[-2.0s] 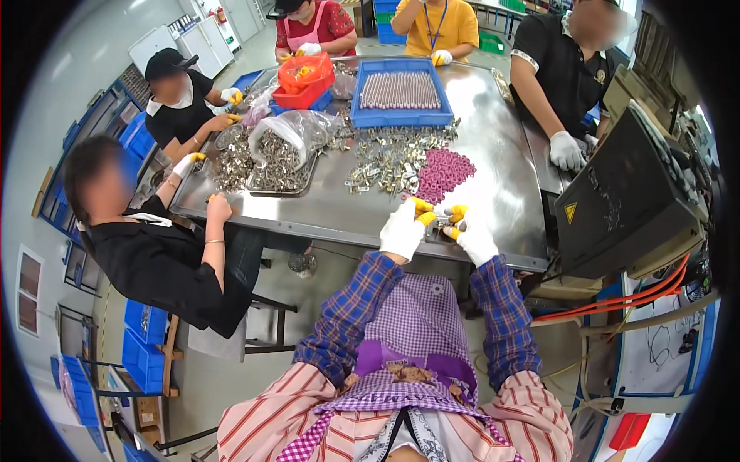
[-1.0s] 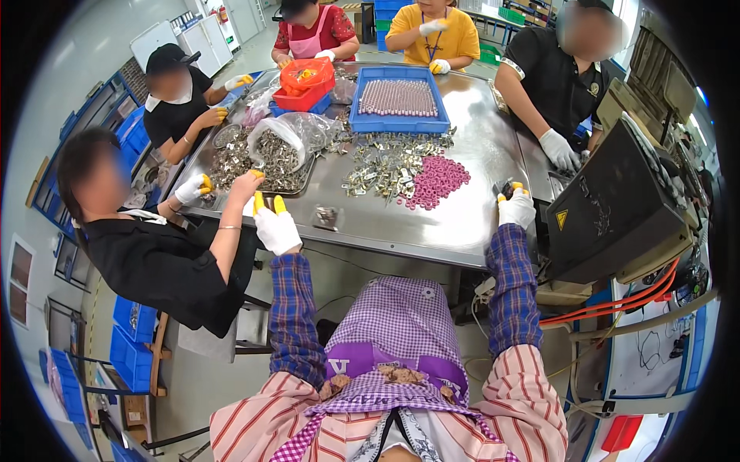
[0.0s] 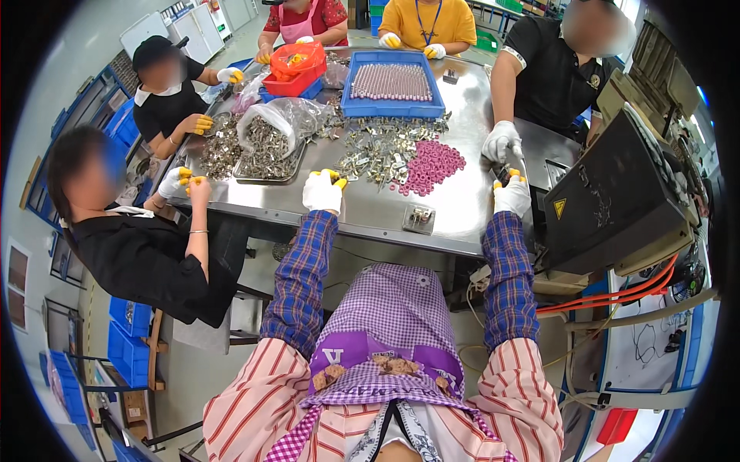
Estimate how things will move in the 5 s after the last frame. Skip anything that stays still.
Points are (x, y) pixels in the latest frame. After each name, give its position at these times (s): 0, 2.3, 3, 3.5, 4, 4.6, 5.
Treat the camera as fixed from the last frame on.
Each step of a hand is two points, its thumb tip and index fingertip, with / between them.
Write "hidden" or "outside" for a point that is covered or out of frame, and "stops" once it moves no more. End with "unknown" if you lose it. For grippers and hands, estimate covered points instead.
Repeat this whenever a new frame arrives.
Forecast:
small metal assembly jig: (419, 218) (432, 225) (491, 179) (493, 181) (508, 170) hidden hidden
small metal assembly jig: hidden (309, 201) (313, 204) (408, 219) stops
left hand: (338, 184)/(330, 176) (422, 211)/(414, 205) (298, 181)/(286, 184) (377, 182)/(372, 171) (381, 201)/(377, 190) (379, 212)/(376, 203) (378, 213)/(373, 206)
right hand: (499, 183)/(512, 180) (428, 228)/(432, 211) (488, 188)/(499, 179) (489, 186)/(499, 179) (494, 180)/(508, 172) (435, 191)/(439, 184) (440, 208)/(440, 201)

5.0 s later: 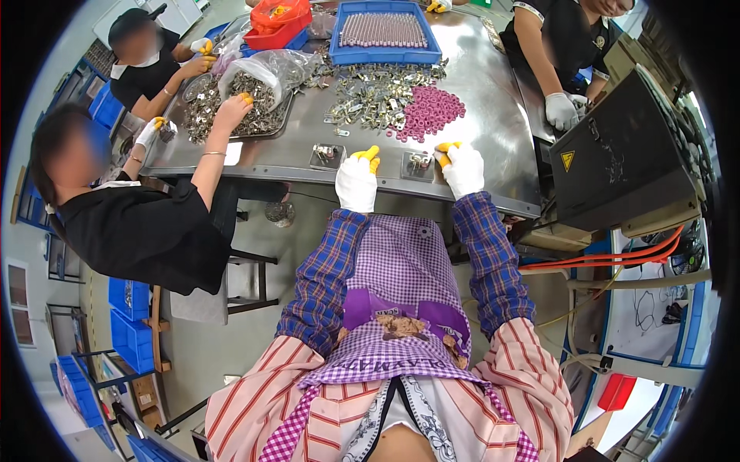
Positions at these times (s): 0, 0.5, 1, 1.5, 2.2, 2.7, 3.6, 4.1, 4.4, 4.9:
small metal assembly jig: (417, 166) (417, 166) (419, 168) (418, 166) (426, 174) (497, 133) (504, 130) (535, 114) hidden hidden
right hand: (441, 155)/(442, 148) (453, 160)/(453, 153) (432, 169)/(429, 158) (431, 166)/(432, 154) (426, 176)/(429, 156) (493, 144)/(506, 138) (499, 133)/(514, 130) (446, 127)/(449, 123) (444, 131)/(449, 127) (451, 168)/(454, 158)

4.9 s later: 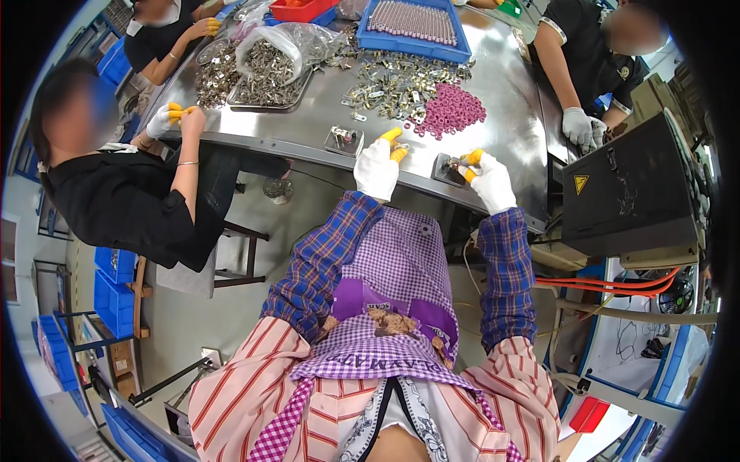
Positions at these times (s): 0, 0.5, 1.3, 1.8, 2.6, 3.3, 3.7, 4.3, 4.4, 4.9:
small metal assembly jig: (451, 170) (457, 169) (455, 181) (517, 145) (530, 142) hidden hidden hidden hidden hidden
small metal assembly jig: (343, 141) (343, 141) (343, 141) (343, 141) (343, 141) (343, 141) (343, 141) (446, 166) (444, 163) (456, 176)
left hand: (401, 153)/(394, 140) (442, 155)/(438, 147) (448, 164)/(440, 159) (327, 116)/(317, 107) (362, 128)/(354, 119) (393, 156)/(391, 145) (393, 151)/(389, 142) (427, 156)/(425, 149) (420, 153)/(419, 147) (428, 158)/(425, 145)
right hand: (463, 171)/(467, 162) (458, 178)/(460, 165) (449, 190)/(454, 167) (510, 153)/(524, 147) (518, 146)/(533, 145) (464, 148)/(468, 142) (450, 163)/(452, 152) (431, 164)/(434, 149) (426, 162)/(432, 152) (448, 184)/(453, 161)

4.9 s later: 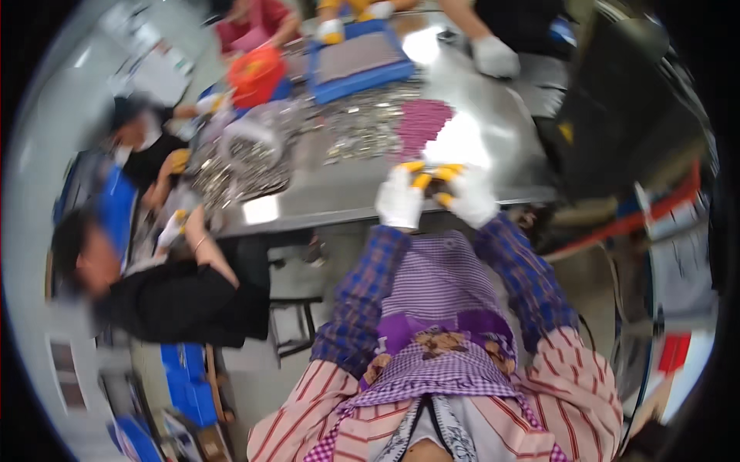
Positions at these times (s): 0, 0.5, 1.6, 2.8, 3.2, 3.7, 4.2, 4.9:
small metal assembly jig: (435, 188) (494, 121) hidden hidden hidden hidden hidden hidden
small metal assembly jig: hidden (304, 208) (304, 208) (304, 208) (346, 210) (360, 204) (371, 198) (406, 190)
small metal assembly jig: hidden hidden hidden hidden hidden hidden (322, 200) (355, 193)
left hand: (415, 179)/(407, 168) (368, 161)/(360, 151) (333, 149)/(331, 145) (369, 190)/(364, 183) (375, 185)/(371, 179) (395, 176)/(391, 171) (405, 176)/(400, 175) (347, 168)/(330, 155)
right hand: (443, 194)/(437, 171) (493, 132)/(502, 119) (418, 156)/(426, 149) (436, 171)/(435, 160) (427, 178)/(424, 168) (428, 184)/(422, 171) (421, 183)/(418, 169) (459, 181)/(456, 159)

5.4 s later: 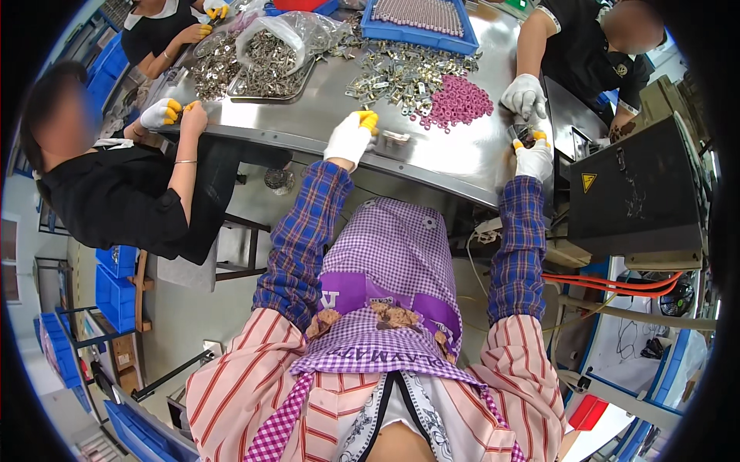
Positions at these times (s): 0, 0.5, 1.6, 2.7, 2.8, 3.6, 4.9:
small metal assembly jig: (393, 143) (438, 160) (443, 159) (448, 162) (449, 163) (505, 143) (556, 123)
left hand: (364, 121)/(355, 115) (375, 124)/(370, 117) (397, 146)/(391, 129) (438, 145)/(433, 141) (439, 142)/(435, 140) (293, 90)/(279, 88) (357, 95)/(350, 91)
right hand: (516, 140)/(531, 141) (520, 141)/(536, 140) (459, 162)/(461, 152) (453, 159)/(454, 148) (453, 160)/(454, 148) (503, 151)/(515, 144) (474, 132)/(484, 121)

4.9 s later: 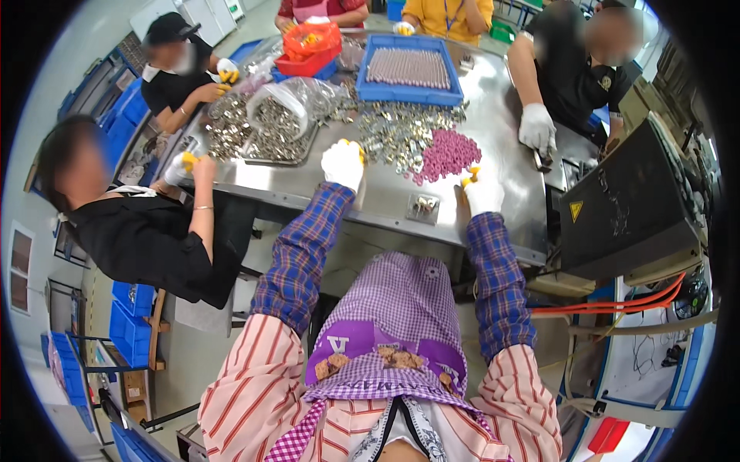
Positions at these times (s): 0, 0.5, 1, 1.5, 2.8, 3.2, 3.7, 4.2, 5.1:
small metal assembly jig: (422, 208) (422, 208) (422, 208) (422, 208) (428, 209) (429, 211) (432, 209) (431, 205) (488, 198)
left hand: (358, 157)/(352, 153) (360, 149)/(356, 146) (383, 189)/(380, 181) (389, 200)/(387, 193) (415, 220)/(414, 199) (415, 218)/(413, 202) (419, 212)/(414, 202) (423, 193)/(419, 190) (366, 254)/(360, 251)
right hand: (468, 182)/(477, 170) (464, 175)/(471, 172) (472, 216)/(480, 210) (470, 220)/(476, 214) (434, 205)/(436, 194) (433, 205)/(439, 194) (434, 210)/(434, 200) (428, 204)/(432, 191) (484, 207)/(496, 196)

